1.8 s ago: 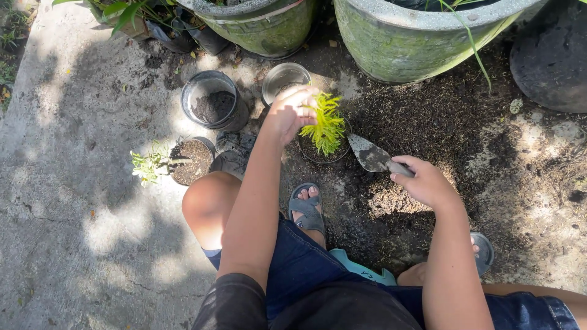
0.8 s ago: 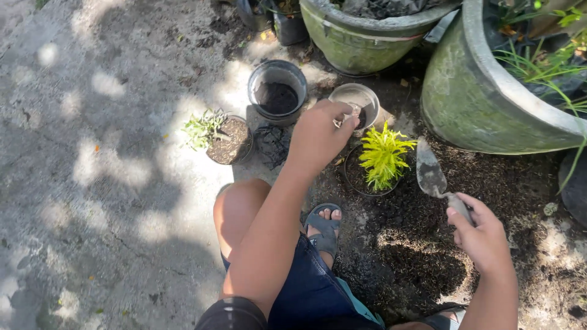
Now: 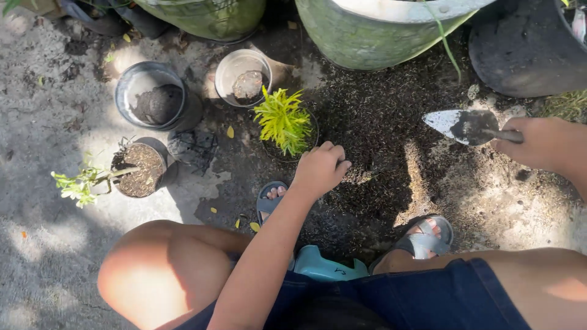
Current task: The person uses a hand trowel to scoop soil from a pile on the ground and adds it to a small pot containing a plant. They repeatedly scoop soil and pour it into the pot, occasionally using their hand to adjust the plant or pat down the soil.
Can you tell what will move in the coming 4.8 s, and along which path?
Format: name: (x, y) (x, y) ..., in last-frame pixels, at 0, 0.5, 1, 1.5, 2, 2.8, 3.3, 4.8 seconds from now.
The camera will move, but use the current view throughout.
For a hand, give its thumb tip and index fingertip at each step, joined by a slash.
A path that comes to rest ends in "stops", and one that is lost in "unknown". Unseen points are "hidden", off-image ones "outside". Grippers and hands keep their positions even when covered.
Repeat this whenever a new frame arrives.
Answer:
metal hand trowel: (475, 128) (452, 165) (451, 166) (484, 155) (334, 182) (301, 175) (302, 177) (298, 184)
left hand: (348, 164)/(340, 165) (388, 155)/(388, 137) (362, 161)/(361, 147) (261, 169)/(256, 154) (253, 152)/(264, 158) (286, 122)/(288, 137) (281, 121)/(280, 137) (290, 145)/(278, 132)
right hand: (492, 144)/(508, 144) (464, 179)/(461, 182) (463, 181)/(461, 187) (503, 172)/(505, 170) (347, 194)/(348, 199) (304, 174)/(310, 176) (310, 174)/(307, 178) (309, 203)/(315, 194)

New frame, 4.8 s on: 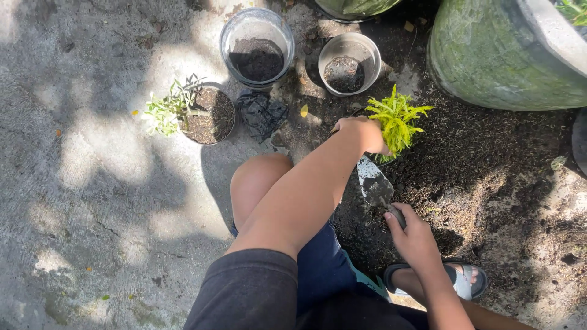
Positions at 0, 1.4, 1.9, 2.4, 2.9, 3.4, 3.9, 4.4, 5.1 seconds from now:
metal hand trowel: (379, 191) (381, 170) (384, 167) (378, 169) (378, 169) (380, 171) (384, 169) (414, 201) (427, 172)
yellow-green leafy plant: (396, 120) (395, 114) (400, 114) (403, 114) (405, 114) (400, 115) (400, 116) (398, 121) (379, 111)
left hand: (390, 152)/(374, 131) (387, 132)/(380, 133) (383, 122)/(376, 132) (388, 123)/(380, 129) (390, 125)/(382, 129) (380, 137)/(369, 132) (388, 125)/(377, 135) (393, 159)/(378, 136) (370, 148)/(361, 134)
right hand: (388, 215)/(391, 207) (379, 193)/(382, 175) (383, 185)/(386, 169) (376, 189)/(378, 173) (377, 191)/(378, 175) (382, 191)/(383, 175) (386, 192)/(387, 177) (424, 230)/(422, 211) (421, 204)/(426, 184)

